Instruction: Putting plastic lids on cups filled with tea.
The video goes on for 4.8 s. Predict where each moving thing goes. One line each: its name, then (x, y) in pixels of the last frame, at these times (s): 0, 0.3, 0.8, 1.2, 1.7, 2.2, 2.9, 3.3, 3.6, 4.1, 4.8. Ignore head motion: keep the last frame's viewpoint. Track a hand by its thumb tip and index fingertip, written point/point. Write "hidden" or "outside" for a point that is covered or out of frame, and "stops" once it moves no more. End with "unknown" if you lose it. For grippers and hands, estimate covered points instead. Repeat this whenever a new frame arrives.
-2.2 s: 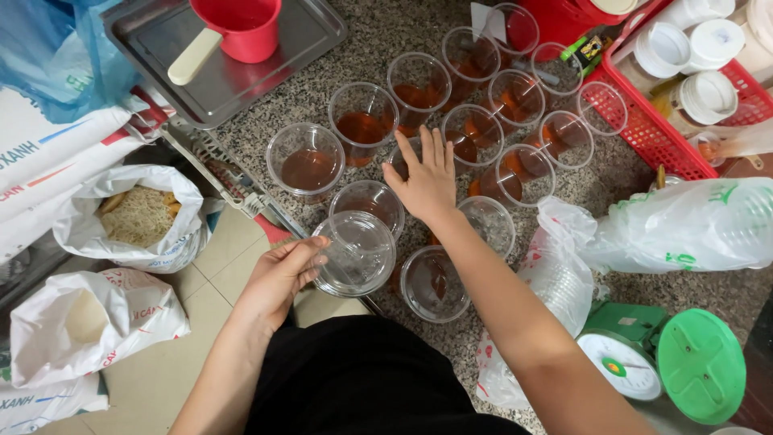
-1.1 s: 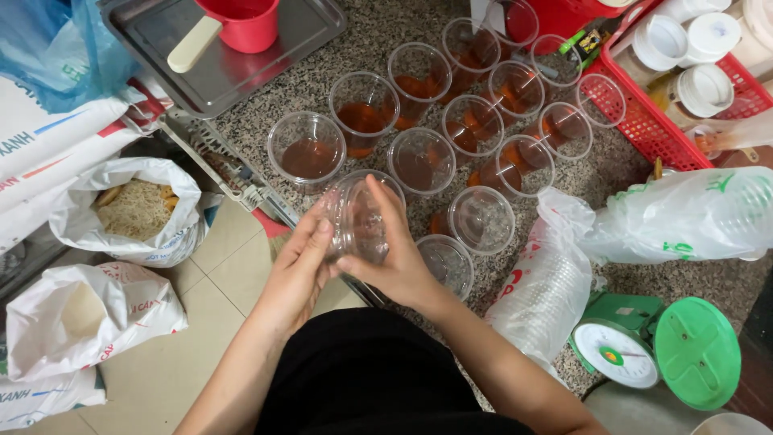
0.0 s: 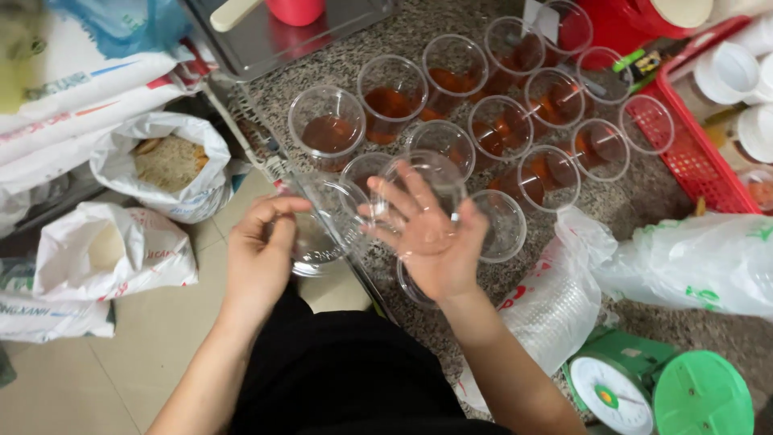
clear plastic lid stack: (321, 226) (297, 229) (383, 183) (380, 159) (364, 141) (354, 137) (326, 131) (261, 90) (243, 94) (255, 95) (311, 123)
clear plastic lid: (419, 199) (413, 215) (421, 197) (416, 178) (394, 164) (383, 167) (397, 155) (397, 117) (397, 122) (394, 125) (388, 136)
left hand: (290, 219)/(308, 210) (271, 231)/(285, 217) (381, 205)/(388, 202) (369, 183)/(384, 177) (349, 164)/(369, 162) (338, 165)/(345, 162) (308, 137)/(313, 130) (221, 78)/(235, 87) (190, 83)/(204, 90) (203, 83)/(217, 91) (261, 105)/(271, 111)
right hand: (468, 197)/(395, 166) (453, 219)/(398, 176) (377, 239)/(461, 150) (357, 209)/(449, 135) (338, 188)/(430, 114) (327, 192)/(415, 120) (367, 155)/(412, 118) (374, 128)/(426, 88) (355, 122)/(399, 86) (356, 115)/(394, 87) (372, 122)/(393, 89)

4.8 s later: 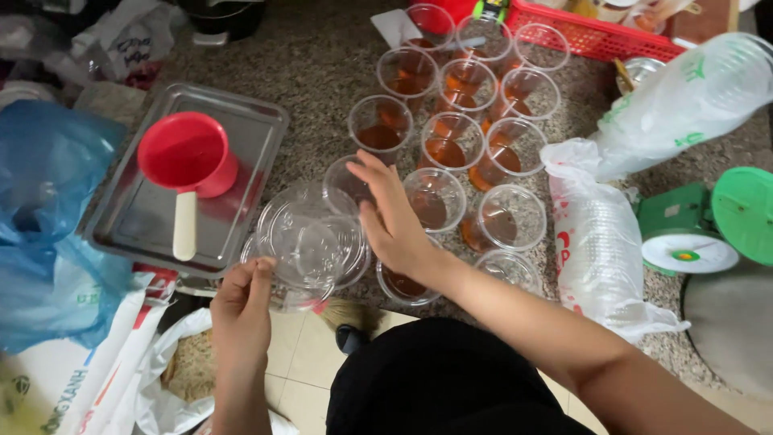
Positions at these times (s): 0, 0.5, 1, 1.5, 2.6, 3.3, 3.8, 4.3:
clear plastic lid stack: (307, 242) (382, 217) (437, 220) (395, 258) (403, 252) (406, 254) (417, 252) (416, 256)
clear plastic lid: hidden hidden hidden (455, 185) (511, 151) (521, 154) (522, 155) (527, 156)
left hand: (262, 267)/(271, 263) (349, 226)/(358, 227) (415, 221)/(413, 221) (384, 247)/(381, 244) (393, 245)/(378, 214) (396, 245)/(383, 218) (407, 242)/(392, 214) (405, 245)/(391, 217)
right hand: (357, 204)/(348, 166) (473, 209)/(491, 157) (487, 266)/(487, 198) (451, 188)/(461, 154) (526, 144)/(543, 130) (493, 160)/(500, 129) (487, 177)/(503, 127) (497, 177)/(508, 131)

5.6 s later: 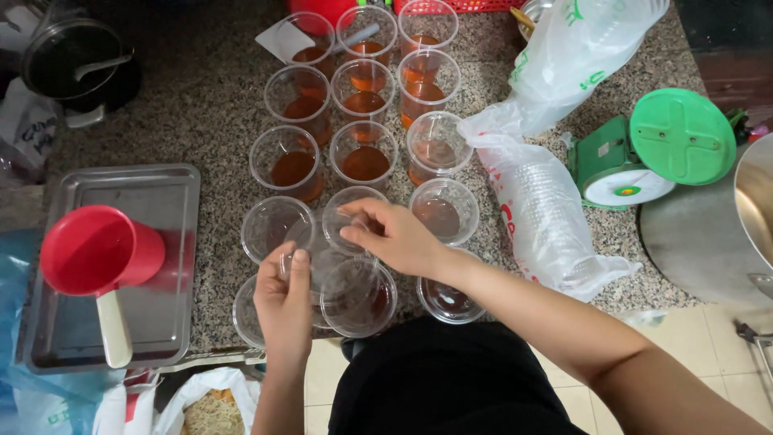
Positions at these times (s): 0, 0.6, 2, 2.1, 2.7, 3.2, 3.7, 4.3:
clear plastic lid stack: (332, 280) (344, 298) (335, 311) (334, 311) (331, 314) (325, 319) (288, 312) hidden
clear plastic lid: hidden (347, 252) (358, 149) (357, 149) (357, 150) (362, 153) stops
left hand: (300, 257)/(299, 248) (314, 269)/(321, 267) (296, 275)/(304, 273) (293, 276)/(304, 275) (290, 280)/(300, 279) (286, 286)/(294, 281) (261, 291)/(265, 281) (304, 287)/(284, 263)
right hand: (346, 236)/(341, 212) (338, 296)/(330, 201) (328, 166)/(336, 123) (328, 165)/(337, 123) (328, 168)/(336, 122) (331, 168)/(343, 122) (343, 176)/(352, 141) (316, 342)/(285, 250)

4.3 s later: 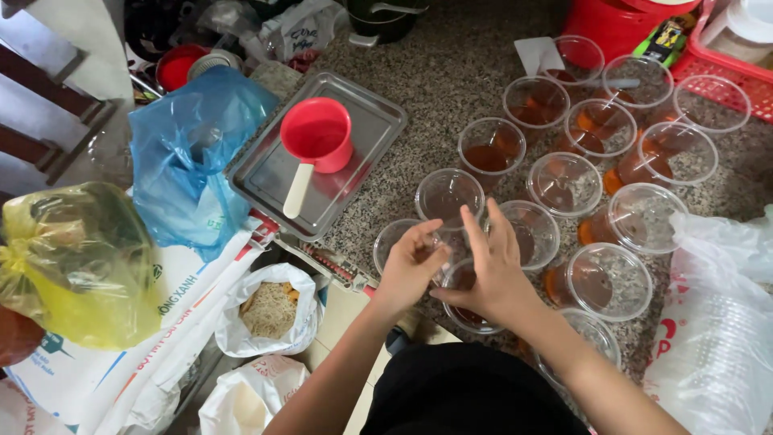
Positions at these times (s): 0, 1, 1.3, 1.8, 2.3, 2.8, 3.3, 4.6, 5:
clear plastic lid: (449, 254) (458, 226) (461, 227) (443, 208) (442, 223) (472, 138) (487, 144) stops
left hand: (444, 251)/(438, 223) (436, 229)/(436, 232) (434, 229)/(424, 228) (463, 241)/(410, 175) (460, 247)/(419, 181) (483, 173)/(460, 98) (489, 174)/(502, 113) (517, 152)/(514, 118) (519, 153)/(516, 119)
right hand: (436, 296)/(467, 209) (493, 241)/(496, 221) (493, 245)/(493, 240) (474, 258)/(467, 253) (492, 232)/(473, 236) (501, 209)/(535, 182) stops

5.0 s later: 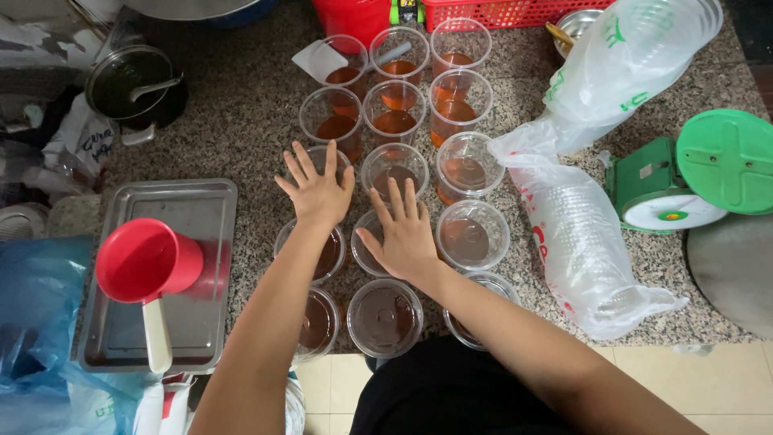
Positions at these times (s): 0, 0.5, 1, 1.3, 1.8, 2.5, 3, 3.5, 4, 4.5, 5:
left hand: (350, 169)/(329, 140) (349, 172)/(331, 143) (345, 172)/(326, 143) (345, 211)/(329, 185) (387, 258)/(359, 226) (476, 255)/(459, 211) (487, 272)/(474, 225) (497, 280)/(480, 231) (493, 281)/(476, 232) stops
right hand: (361, 232)/(376, 189) (361, 231)/(376, 188) (361, 231)/(376, 187) (361, 231)/(377, 185) (449, 207)/(446, 192) (647, 305)/(647, 298) (626, 317)/(633, 278) (609, 309)/(628, 285) (618, 303)/(635, 284) (618, 301)/(635, 284) (614, 308)/(629, 290)

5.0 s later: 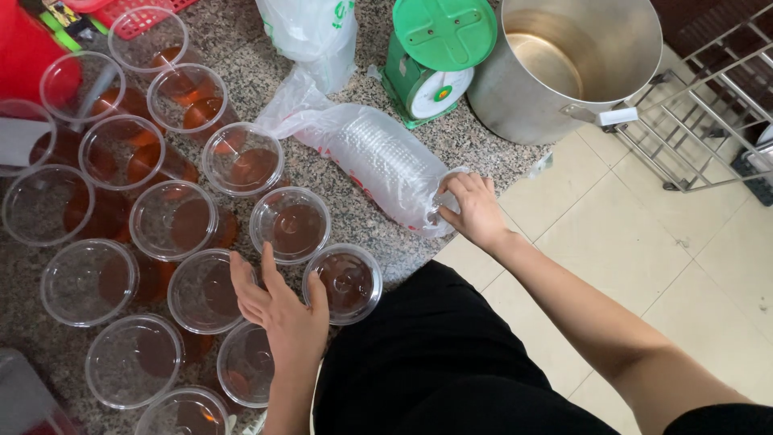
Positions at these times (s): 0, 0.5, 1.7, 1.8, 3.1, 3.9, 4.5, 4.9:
clear plastic lid stack: (444, 201) (444, 204) (293, 254) (282, 258) (219, 282) (195, 294) (207, 292) (200, 296)
clear plastic lid: hidden hidden hidden hidden (267, 252) (251, 287) (204, 292) (174, 111)
left hand: (314, 275)/(262, 246) (314, 276)/(260, 248) (253, 311)/(279, 247) (249, 316)/(277, 255) (186, 325)/(153, 322) (231, 309)/(228, 299) (151, 320)/(176, 297) (103, 340)/(63, 338)
right hand: (442, 214)/(442, 194) (441, 214)/(442, 182) (322, 311)/(318, 290) (305, 350)/(296, 319) (305, 216)/(299, 229) (280, 262)/(278, 215) (242, 321)/(167, 253) (193, 156)/(165, 73)

